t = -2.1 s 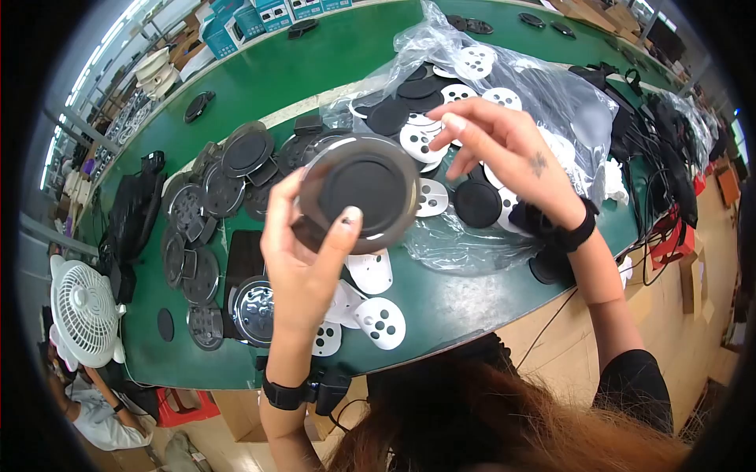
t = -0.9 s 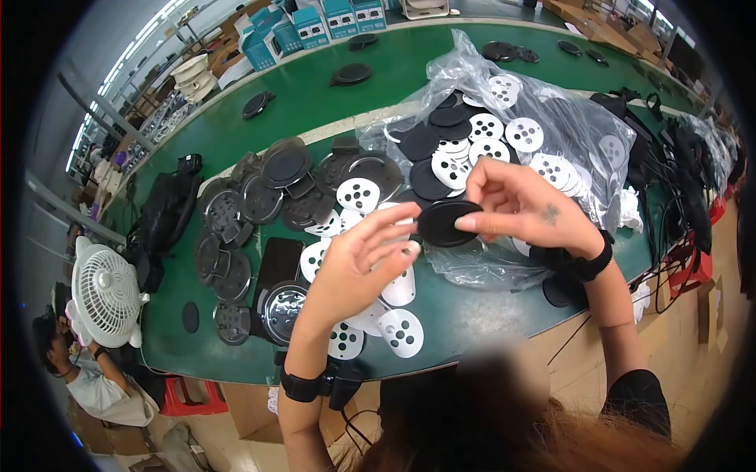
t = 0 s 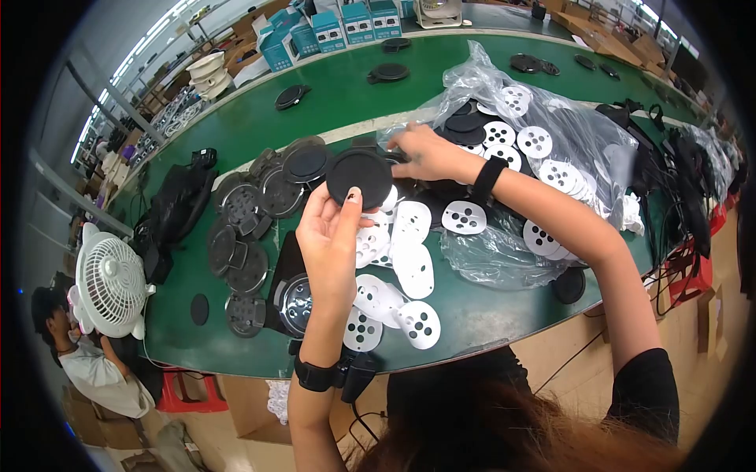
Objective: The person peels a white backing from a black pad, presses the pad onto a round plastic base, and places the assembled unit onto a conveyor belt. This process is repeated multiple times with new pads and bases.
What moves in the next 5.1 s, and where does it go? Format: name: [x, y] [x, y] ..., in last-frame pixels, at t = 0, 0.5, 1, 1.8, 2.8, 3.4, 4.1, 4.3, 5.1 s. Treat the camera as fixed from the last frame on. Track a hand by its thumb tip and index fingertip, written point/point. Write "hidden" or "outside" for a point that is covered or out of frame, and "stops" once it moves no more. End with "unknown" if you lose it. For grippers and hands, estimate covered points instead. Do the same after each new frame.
round black pad: [359, 178] [361, 209] [373, 189] [383, 189] stops
white backing with holes: hidden [362, 208] [374, 187] [383, 187] stops
left hand: [354, 192]/[349, 176] [377, 208]/[336, 165] [343, 210]/[379, 188] [374, 214]/[394, 185] [388, 214]/[404, 191] [382, 212]/[400, 186] [394, 223]/[394, 183] [398, 224]/[395, 186] [391, 218]/[401, 189]
right hand: [396, 175]/[392, 149] [402, 226]/[392, 204] [408, 215]/[405, 198] [413, 215]/[404, 202] [424, 224]/[418, 211] [417, 219]/[412, 206] [411, 216]/[415, 206] [413, 217]/[417, 207] [413, 223]/[412, 208]

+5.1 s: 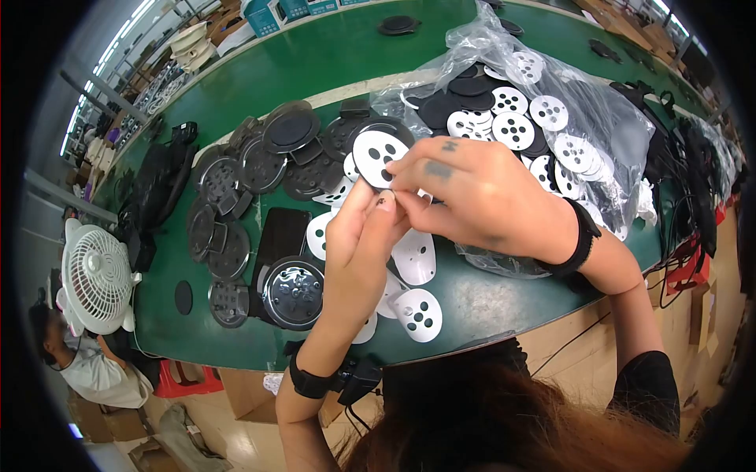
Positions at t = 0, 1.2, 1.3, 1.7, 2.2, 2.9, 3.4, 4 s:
round black pad: [380, 159] [370, 142] [377, 148] [380, 141] [401, 113] [417, 71] [432, 103] [452, 176]
smoky round plastic base: [387, 129] [387, 129] [387, 129] [387, 129] [387, 129] [394, 108] [406, 129] [361, 173]
left hand: [389, 198]/[400, 160] [352, 189]/[399, 153] [362, 190]/[408, 149] [375, 191]/[427, 155] [347, 184]/[374, 165] [347, 183]/[357, 165] [370, 188]/[379, 161] [338, 166]/[370, 142]
right hand: [416, 204]/[415, 185] [403, 195]/[371, 90] [399, 201]/[366, 96] [394, 178]/[371, 98] [405, 83]/[410, 120] [430, 43]/[415, 77] [421, 77]/[423, 103] [484, 188]/[411, 145]

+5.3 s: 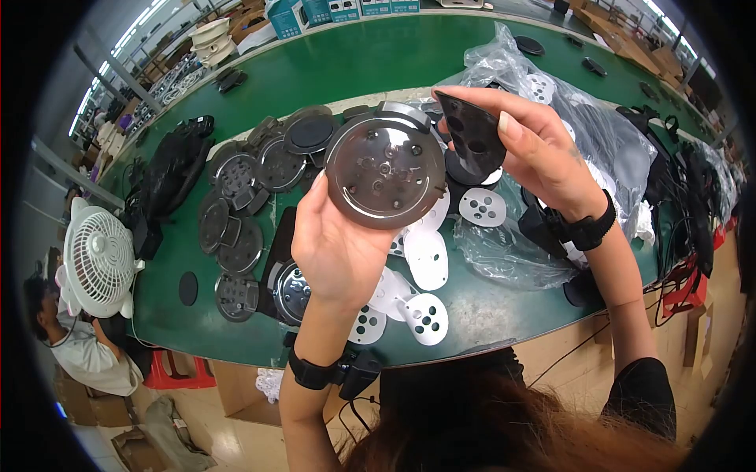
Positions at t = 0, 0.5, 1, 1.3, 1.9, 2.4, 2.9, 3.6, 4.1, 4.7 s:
round black pad: [474, 135] [487, 127] [485, 171] [465, 205] [439, 218] [443, 225] [442, 229] [448, 232] [441, 232] [434, 231]
smoky round plastic base: [385, 170] [422, 185] [384, 202] [397, 228] [418, 255] [422, 256] [427, 261] [438, 263] [435, 261] [429, 259]
left hand: [315, 175]/[365, 137] [361, 210]/[409, 159] [313, 165]/[409, 152] [352, 169]/[450, 185] [387, 181]/[476, 219] [399, 181]/[478, 220] [402, 191]/[477, 229] [410, 193]/[487, 227] [412, 193]/[483, 217] [408, 192]/[477, 219]
right hand: [500, 123]/[444, 104] [511, 110]/[457, 88] [539, 117]/[439, 134] [492, 181]/[438, 170] [448, 208]/[435, 194] [447, 214]/[446, 200] [447, 224]/[448, 204] [456, 228]/[455, 211] [454, 231]/[449, 213] [452, 244]/[440, 211]

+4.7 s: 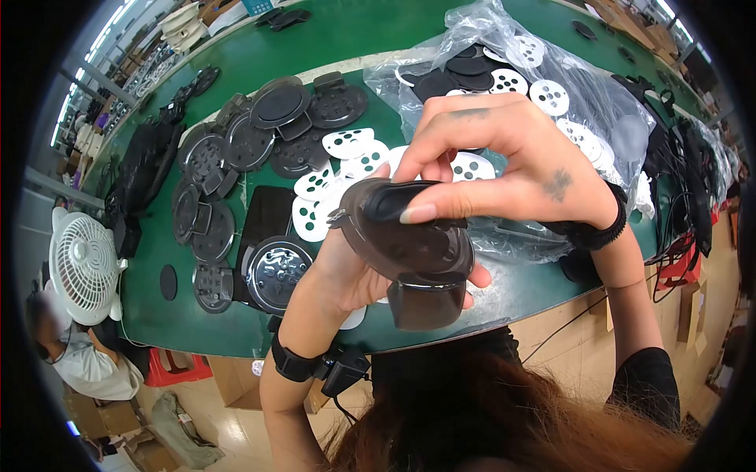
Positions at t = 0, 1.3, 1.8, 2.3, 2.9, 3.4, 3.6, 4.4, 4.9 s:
round black pad: [408, 203] [435, 167] outside hidden hidden hidden hidden hidden hidden
smoky round plastic base: [406, 236] [434, 171] outside hidden hidden hidden hidden hidden hidden
smoky round plastic base: [338, 105] [338, 105] [338, 105] [328, 107] [324, 71] [404, 114] [379, 127] [404, 165] [437, 189]
round black pad: hidden hidden hidden hidden hidden hidden hidden [445, 92] [418, 131]
white backing with holes: hidden hidden hidden hidden hidden hidden hidden [445, 92] [418, 130]
left hand: [378, 159]/[460, 188] [391, 152]/[425, 153] [334, 145]/[382, 144] [439, 236]/[452, 246] [429, 222]/[451, 226] [321, 134]/[349, 113] [302, 136]/[319, 112] [376, 160]/[402, 154] [379, 162]/[412, 181]
right hand: [430, 218]/[412, 179] [436, 120]/[472, 147] [426, 40]/[426, 55] [316, 124]/[308, 99] [345, 71]/[353, 62] [459, 100]/[436, 108] [472, 99]/[454, 104] [483, 67]/[466, 77] [448, 170]/[446, 137]

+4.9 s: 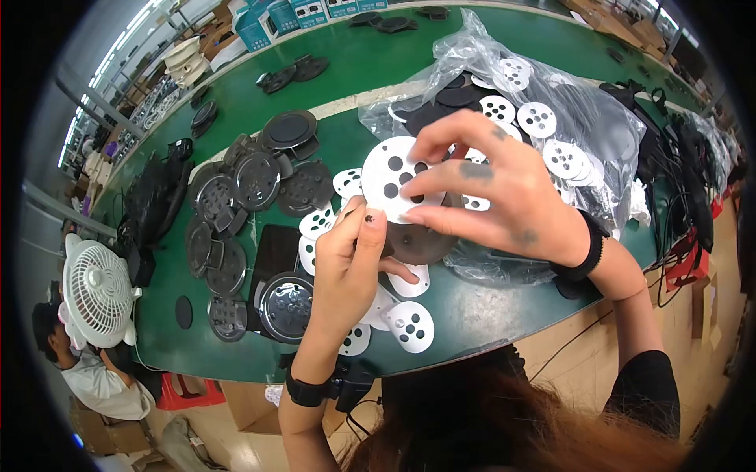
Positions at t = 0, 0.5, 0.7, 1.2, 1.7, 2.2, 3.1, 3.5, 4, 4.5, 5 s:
smoky round plastic base: [421, 230] [415, 233] [416, 234] [415, 240] [410, 239] [433, 232] [449, 243] [448, 231] [391, 200] [378, 182] [397, 190]
round black pad: [402, 179] [398, 185] [400, 187] [402, 191] [404, 189] [414, 195] [438, 235] [453, 238] [463, 167] [427, 155] [417, 164]
white backing with holes: [402, 178] [399, 184] [401, 185] [402, 190] [406, 188] [435, 132] hidden hidden hidden hidden hidden
left hand: [369, 209]/[402, 222] [382, 215]/[406, 214] [386, 214]/[408, 226] [384, 215]/[404, 229] [394, 218]/[405, 236] [372, 226]/[401, 215] [386, 244]/[422, 232] [406, 236]/[425, 240] [319, 204]/[371, 204] [349, 215]/[316, 164] [378, 224]/[365, 175]
right hand: [429, 214]/[424, 185] [428, 221]/[416, 200] [429, 222]/[425, 199] [428, 224]/[417, 203] [425, 239]/[436, 219] [460, 109]/[454, 109] [506, 270]/[401, 212] [494, 263]/[415, 204] [495, 173]/[428, 135] [434, 140]/[424, 136] [428, 155]/[427, 144]

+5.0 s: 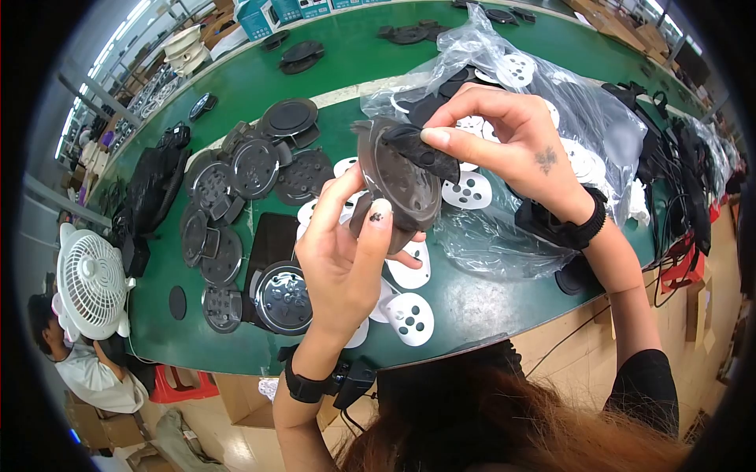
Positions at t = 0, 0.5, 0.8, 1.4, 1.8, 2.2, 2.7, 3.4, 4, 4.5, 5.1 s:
smoky round plastic base: [403, 177] [404, 179] [403, 178] [403, 160] [415, 173] [412, 157] [334, 47] stops
round black pad: [423, 151] [419, 159] [419, 160] [416, 155] [417, 172] [414, 154] [333, 45] stops
smoky round plastic base: [301, 55] [301, 55] [301, 55] [301, 55] [301, 55] [301, 55] [301, 55] [353, 8] [168, 147] hidden [320, 153]
left hand: [384, 210]/[371, 160] [395, 212]/[377, 161] [398, 212]/[379, 160] [392, 207]/[377, 157] [359, 186]/[356, 154] [348, 187]/[320, 158] [360, 198]/[345, 164] [382, 214]/[365, 174] [381, 206]/[371, 173] [362, 196]/[343, 152] [332, 175]/[339, 154]
right hand: [437, 140]/[435, 131] [436, 154]/[437, 140] [436, 152]/[438, 140] [418, 196]/[425, 120] [419, 169]/[423, 155] [427, 118]/[480, 153] [384, 43]/[395, 45] [380, 25]/[396, 19] [344, 76]/[358, 70] [349, 86]/[387, 61] [456, 140]/[434, 128]

